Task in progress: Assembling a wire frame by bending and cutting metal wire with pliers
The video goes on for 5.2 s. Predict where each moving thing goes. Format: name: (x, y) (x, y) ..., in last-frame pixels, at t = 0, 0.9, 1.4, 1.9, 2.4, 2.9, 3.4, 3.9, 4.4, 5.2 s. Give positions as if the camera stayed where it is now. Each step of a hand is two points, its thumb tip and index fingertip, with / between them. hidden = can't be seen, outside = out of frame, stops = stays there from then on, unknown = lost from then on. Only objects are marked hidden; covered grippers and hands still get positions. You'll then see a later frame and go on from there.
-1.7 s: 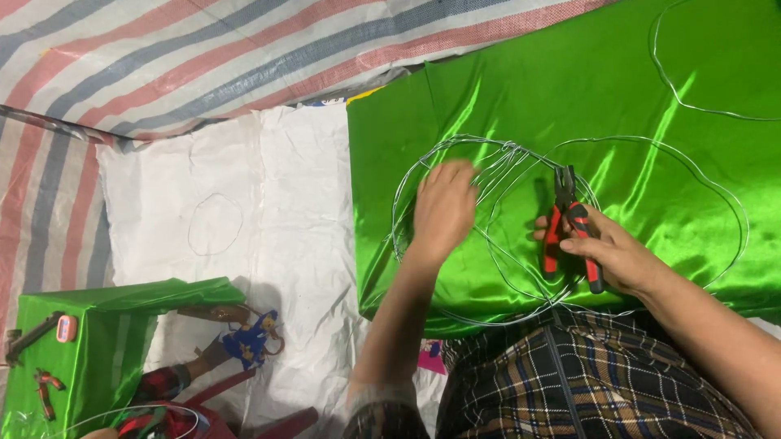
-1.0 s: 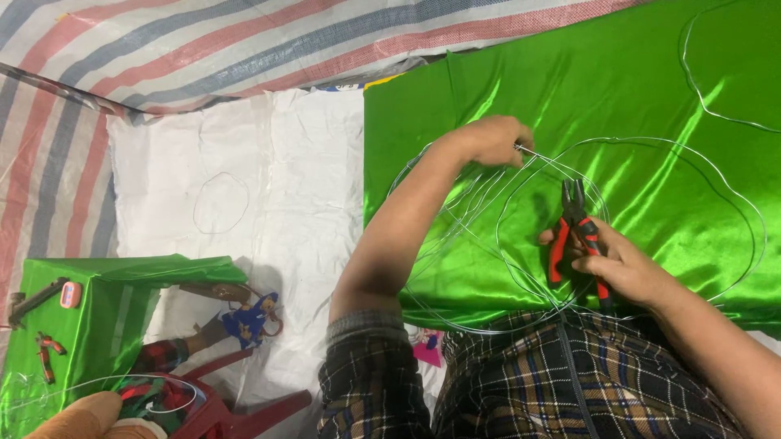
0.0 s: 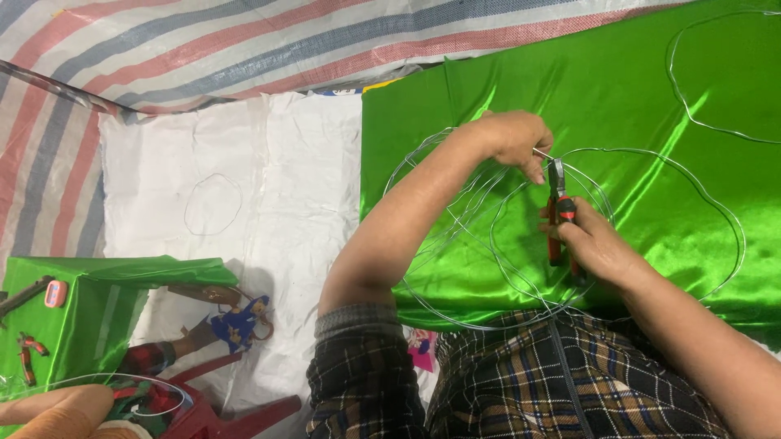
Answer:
left hand: (542, 184)/(533, 166) (539, 170)/(533, 169) (531, 160)/(531, 176) (526, 161)/(525, 174) (531, 159)/(529, 173) (530, 157)/(529, 172) (526, 161)/(526, 172) (529, 168)/(527, 178) (524, 171)/(525, 181) (525, 169)/(527, 189)
right hand: (544, 226)/(545, 213) (542, 221)/(552, 217) (536, 219)/(550, 218) (537, 219)/(547, 217) (536, 215)/(553, 202) (545, 219)/(558, 201) (541, 213)/(560, 189) (538, 212)/(547, 189) (541, 213)/(544, 194) (539, 220)/(540, 190)

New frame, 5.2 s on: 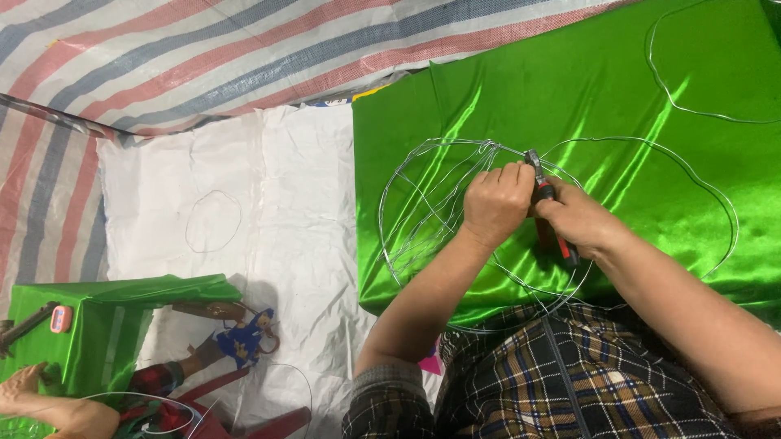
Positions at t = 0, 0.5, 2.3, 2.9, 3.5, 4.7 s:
red and black pliers: (544, 196) (547, 198) (726, 119) (618, 148) stops
round silver wire frame: (486, 232) (485, 232) (513, 217) (511, 216) (508, 198) (520, 196)
left hand: (517, 165)/(521, 184) (517, 164)/(518, 185) (426, 284)/(421, 285) (427, 272)/(421, 274) (406, 266)/(404, 267) (403, 256)/(403, 257)
right hand: (535, 215)/(534, 186) (531, 223)/(523, 194) (723, 150)/(727, 153) (558, 153)/(561, 144) (595, 141)/(593, 147) (636, 154)/(625, 169)

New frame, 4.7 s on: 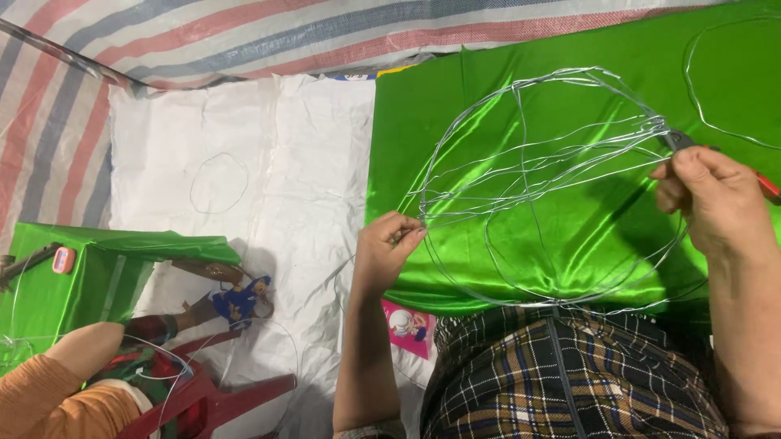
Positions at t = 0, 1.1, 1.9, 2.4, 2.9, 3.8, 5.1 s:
round silver wire frame: (552, 185) (566, 201) (563, 199) (548, 201) (564, 187) (554, 193) (551, 197)
left hand: (422, 232)/(422, 233) (423, 236)/(424, 236) (427, 230)/(429, 225) (427, 233)/(430, 232) (432, 216)/(424, 219) (435, 197)/(430, 193) (429, 212)/(427, 204)
right hand: (678, 156)/(662, 171) (669, 170)/(666, 153) (669, 161)/(674, 149) unknown

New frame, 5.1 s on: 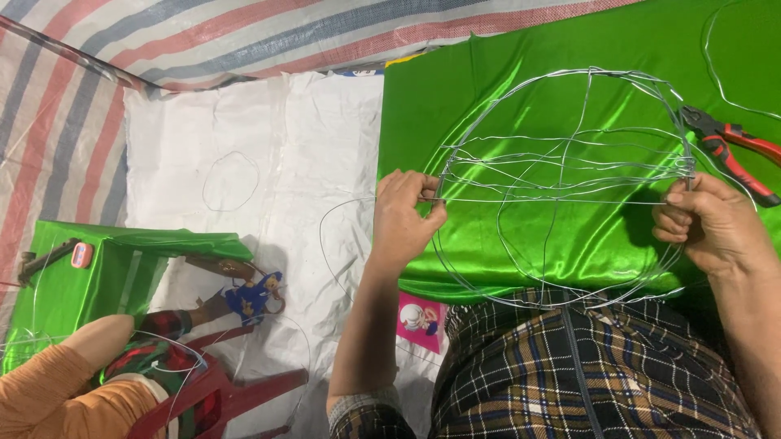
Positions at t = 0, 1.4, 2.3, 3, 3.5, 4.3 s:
round silver wire frame: (565, 183) (569, 183) (565, 176) (549, 177) stops
left hand: (438, 201)/(435, 193) (446, 186)/(445, 179) (438, 172)/(443, 166) (426, 179)/(435, 174) (424, 185)/(433, 182) (421, 184)/(430, 180)
right hand: (667, 202)/(677, 198) (668, 207)/(674, 206) (669, 208)/(672, 205) (666, 186)/(666, 181) (665, 194)/(670, 202) (667, 185)/(672, 186)

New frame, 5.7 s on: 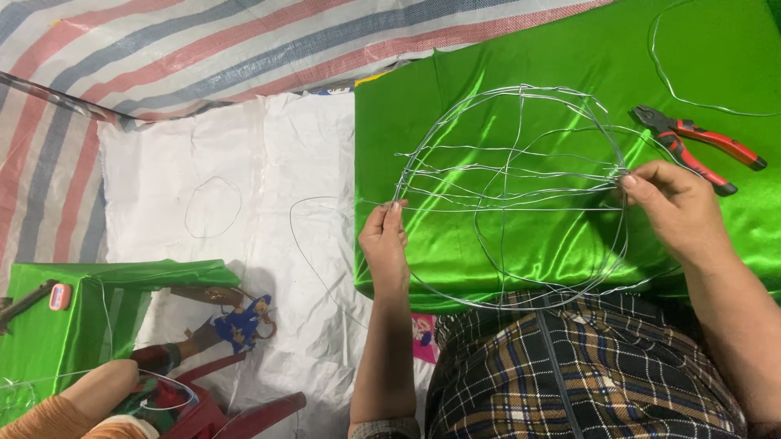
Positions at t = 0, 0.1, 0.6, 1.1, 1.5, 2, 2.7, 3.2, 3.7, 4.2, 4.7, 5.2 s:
round silver wire frame: (511, 195) (514, 195) (523, 195) (515, 195) (520, 184) (516, 181) (576, 290) (560, 294) (546, 284) (547, 282) (547, 293) (503, 186)
left hand: (395, 207)/(403, 203) (397, 207)/(406, 203) (399, 206)/(409, 202) (395, 207)/(404, 203) (389, 180)/(405, 184) (385, 146)/(390, 169) (499, 220)/(476, 229) (470, 248)/(465, 250) (453, 240)/(456, 237) (454, 249)/(449, 246) (449, 249)/(466, 236) (322, 187)/(325, 159)
right hand: (625, 180)/(624, 188) (624, 182)/(623, 172) (634, 162)/(638, 166) (620, 195)/(628, 172) (627, 202)/(642, 176) (604, 232)/(611, 208) (512, 131)/(455, 137) (488, 181)/(498, 160) (484, 189)/(508, 196) (494, 218)/(508, 222) (473, 258)/(474, 276) (524, 159)/(517, 170)

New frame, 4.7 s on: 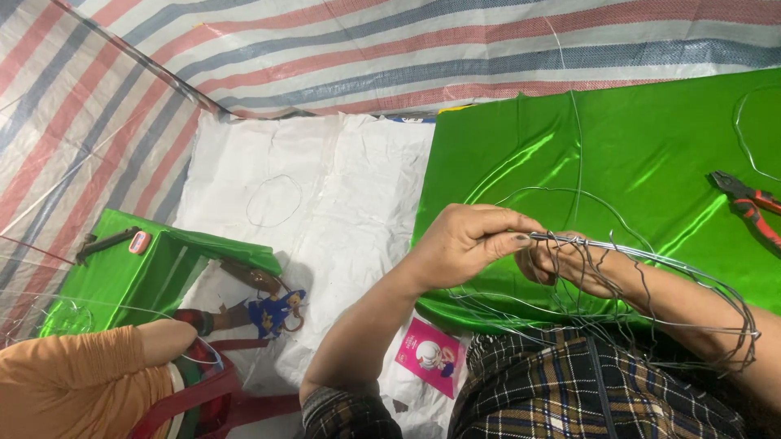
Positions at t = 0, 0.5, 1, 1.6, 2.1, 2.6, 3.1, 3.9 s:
round silver wire frame: (608, 296) (576, 201) (515, 149) (500, 143) (511, 131) (548, 123) (552, 128) (562, 141)
left hand: (525, 235)/(542, 226) (430, 162)/(439, 140) (369, 162)/(365, 150) (357, 183)/(360, 177) (369, 186)/(372, 179) (394, 191)/(397, 180) (389, 191)/(391, 180) (380, 172)/(383, 159)
right hand: (535, 262)/(533, 279) (595, 189)/(585, 201) (579, 166)/(578, 160) (659, 139)/(637, 108) (516, 242)/(502, 222) (474, 182)/(488, 115) (483, 188)/(475, 182) (494, 264)/(468, 260)

